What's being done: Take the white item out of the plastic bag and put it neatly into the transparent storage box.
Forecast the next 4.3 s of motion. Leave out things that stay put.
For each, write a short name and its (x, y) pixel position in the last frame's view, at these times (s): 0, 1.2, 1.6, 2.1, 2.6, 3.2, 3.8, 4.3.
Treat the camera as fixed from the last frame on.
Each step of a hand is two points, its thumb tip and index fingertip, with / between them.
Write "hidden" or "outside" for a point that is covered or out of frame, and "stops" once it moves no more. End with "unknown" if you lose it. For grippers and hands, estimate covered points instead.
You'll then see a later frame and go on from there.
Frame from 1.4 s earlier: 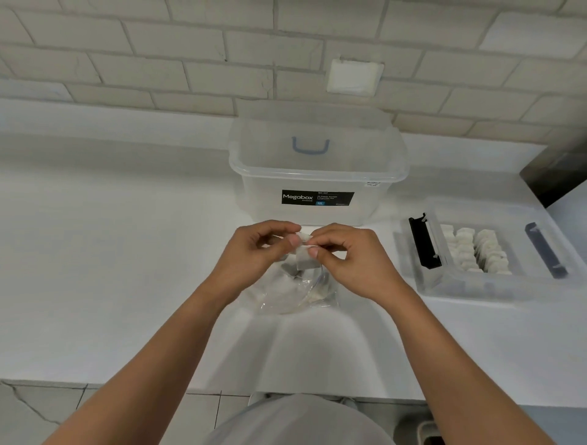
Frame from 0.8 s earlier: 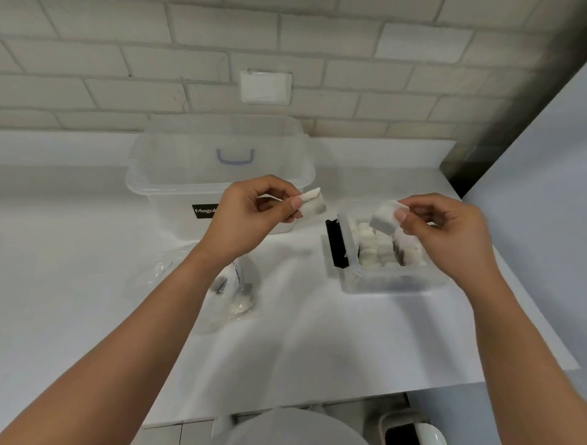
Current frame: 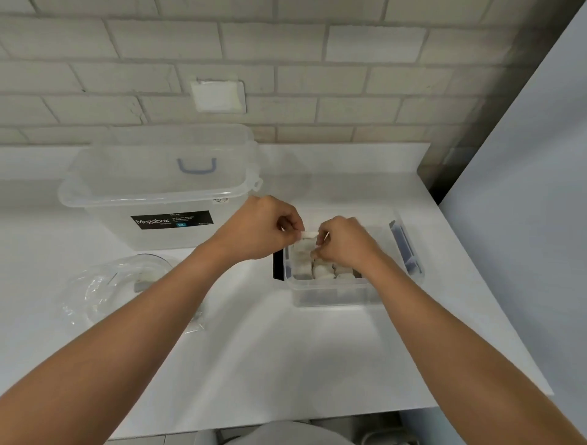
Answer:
clear plastic zip bag: (124, 294) (124, 294) (124, 294) (137, 300) (144, 296) (150, 297) (137, 292) (137, 292)
small white sachet: hidden hidden hidden hidden hidden (159, 280) (135, 239) (282, 214)
small white sachet: hidden hidden hidden hidden hidden (155, 299) (183, 267) (340, 219)
left hand: (297, 234)/(301, 233) (304, 223)/(301, 224) (149, 278)/(151, 270) (138, 311)/(140, 280) (147, 282)/(141, 285) (145, 281)/(153, 279) (119, 227)/(120, 226) (272, 203)/(274, 202)
right hand: (312, 257)/(319, 249) (391, 229)/(392, 217) (226, 264)/(222, 250) (161, 290)/(166, 291) (162, 293)/(165, 287) (166, 292)/(164, 295) (201, 257)/(193, 256) (355, 210)/(350, 208)

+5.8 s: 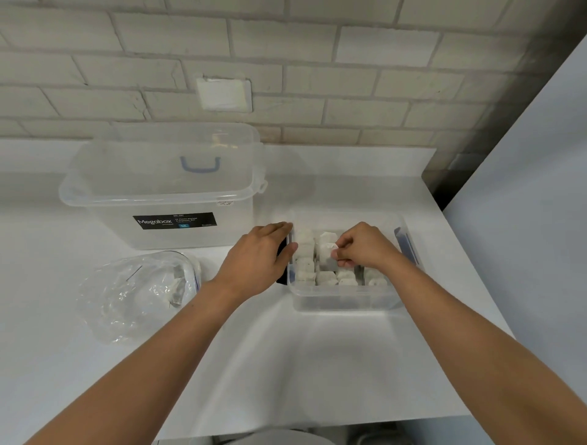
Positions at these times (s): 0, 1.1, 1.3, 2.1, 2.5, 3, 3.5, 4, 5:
clear plastic zip bag: (142, 295) (140, 304) (140, 303) (152, 302) (145, 303) stops
small white sachet: hidden hidden hidden (176, 287) (157, 280) (151, 295) (152, 295) (192, 253) (312, 249)
small white sachet: hidden hidden hidden (187, 294) (172, 274) (170, 294) (178, 277) (309, 216) (330, 242)
left hand: (292, 242)/(288, 222) (134, 313)/(131, 313) (129, 314)/(128, 295) (163, 289)/(182, 285) (158, 289)/(163, 276) (145, 295)/(154, 285) (145, 285)/(147, 286) (182, 242)/(189, 236) (313, 234)/(315, 233)
right hand: (335, 256)/(337, 256) (167, 299)/(177, 304) (176, 295)/(189, 308) (180, 298)/(181, 282) (168, 286)/(174, 279) (173, 288)/(171, 286) (187, 275)/(185, 269) (323, 219)/(325, 215) (338, 246)/(341, 238)

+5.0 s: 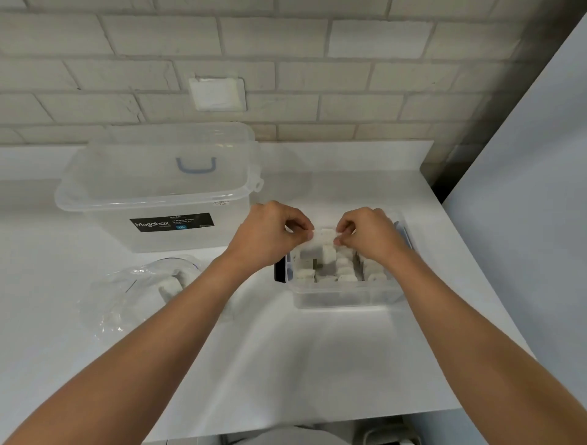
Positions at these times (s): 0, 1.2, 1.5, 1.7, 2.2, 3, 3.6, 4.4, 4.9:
clear plastic zip bag: (142, 298) (142, 298) (142, 298) (142, 298) (159, 301) (169, 302) (155, 293) stops
small white sachet: hidden hidden hidden hidden hidden (169, 288) (136, 286) (191, 237) (351, 241)
small white sachet: hidden hidden hidden hidden hidden (187, 293) (161, 296) (231, 262) (389, 244)
left hand: (310, 231)/(312, 230) (323, 238)/(323, 232) (246, 247)/(251, 238) (152, 288)/(155, 278) (162, 290)/(161, 276) (163, 291)/(161, 293) (123, 281)/(131, 277) (182, 232)/(187, 229) (348, 228)/(356, 232)
right hand: (336, 242)/(339, 235) (401, 219)/(405, 210) (405, 213)/(413, 206) (352, 211)/(356, 198) (194, 298)/(185, 300) (200, 297)/(201, 297) (169, 281)/(170, 276) (250, 257)/(246, 250) (405, 244)/(399, 241)

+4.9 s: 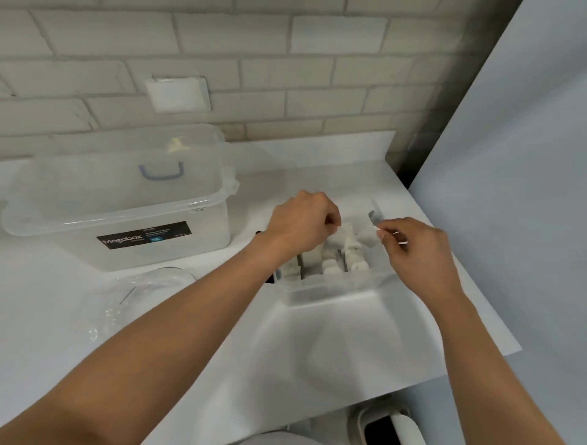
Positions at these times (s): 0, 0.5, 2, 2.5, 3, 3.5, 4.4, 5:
clear plastic zip bag: (133, 301) (133, 301) (133, 301) (149, 321) (147, 326) (150, 320) (187, 310) (174, 319)
small white sachet: (370, 234) (361, 247) hidden hidden hidden hidden hidden hidden
left hand: (330, 223)/(337, 225) (310, 222)/(321, 226) (204, 271)/(206, 251) (142, 348)/(135, 337) (145, 352)/(139, 322) (151, 345)/(143, 306) (166, 342)/(166, 302) (161, 335)/(171, 309)
right hand: (384, 232)/(378, 230) (377, 240)/(370, 238) (271, 262)/(269, 249) (161, 322)/(177, 326) (187, 322)/(159, 304) (197, 318)/(171, 307) (229, 305)/(223, 297) (210, 318)/(194, 305)

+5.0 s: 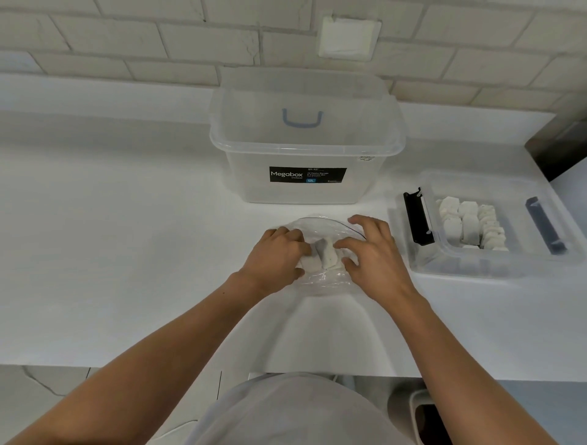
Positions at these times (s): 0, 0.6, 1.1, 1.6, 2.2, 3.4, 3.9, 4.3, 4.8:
small white sachet: (310, 262) (311, 260) (309, 251) (343, 211) outside hidden hidden hidden hidden
small white sachet: (329, 254) (325, 251) (334, 255) (332, 256) outside (493, 232) (459, 236) (453, 238) (453, 238)
left hand: (304, 269)/(311, 248) (314, 269)/(310, 260) (303, 232)/(304, 238) (312, 207)/(314, 204) (509, 198)/(512, 205) (446, 209)/(436, 193) (444, 207)/(433, 192) (390, 217)/(389, 205) (316, 271)/(309, 255)
right hand: (349, 265)/(337, 250) (347, 277)/(338, 273) (339, 241)/(332, 242) (337, 246)/(328, 243) outside (489, 223)/(484, 219) (460, 231)/(469, 228) (492, 211)/(496, 208) (347, 255)/(344, 260)

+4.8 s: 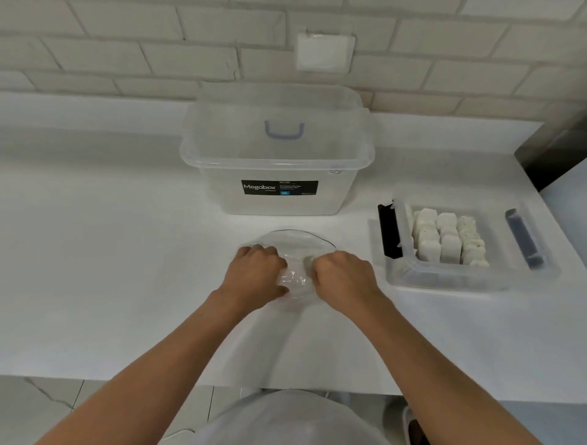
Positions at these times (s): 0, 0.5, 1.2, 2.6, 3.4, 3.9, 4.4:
clear plastic zip bag: (295, 266) (314, 261) (299, 262) (278, 255) stops
small white sachet: hidden hidden (279, 247) (261, 235) (480, 224) hidden hidden
small white sachet: hidden hidden (295, 265) (289, 256) (575, 237) (566, 238) (514, 239)
left hand: (289, 283)/(284, 267) (314, 271)/(318, 257) (276, 244)/(283, 243) (249, 227)/(258, 227) (477, 212)/(484, 216) (456, 243)/(462, 245) (435, 208)/(437, 200)
right hand: (318, 268)/(316, 273) (336, 281)/(333, 250) (329, 265)/(326, 258) (300, 245)/(293, 239) outside (582, 238)/(578, 232) (524, 232)/(516, 225)

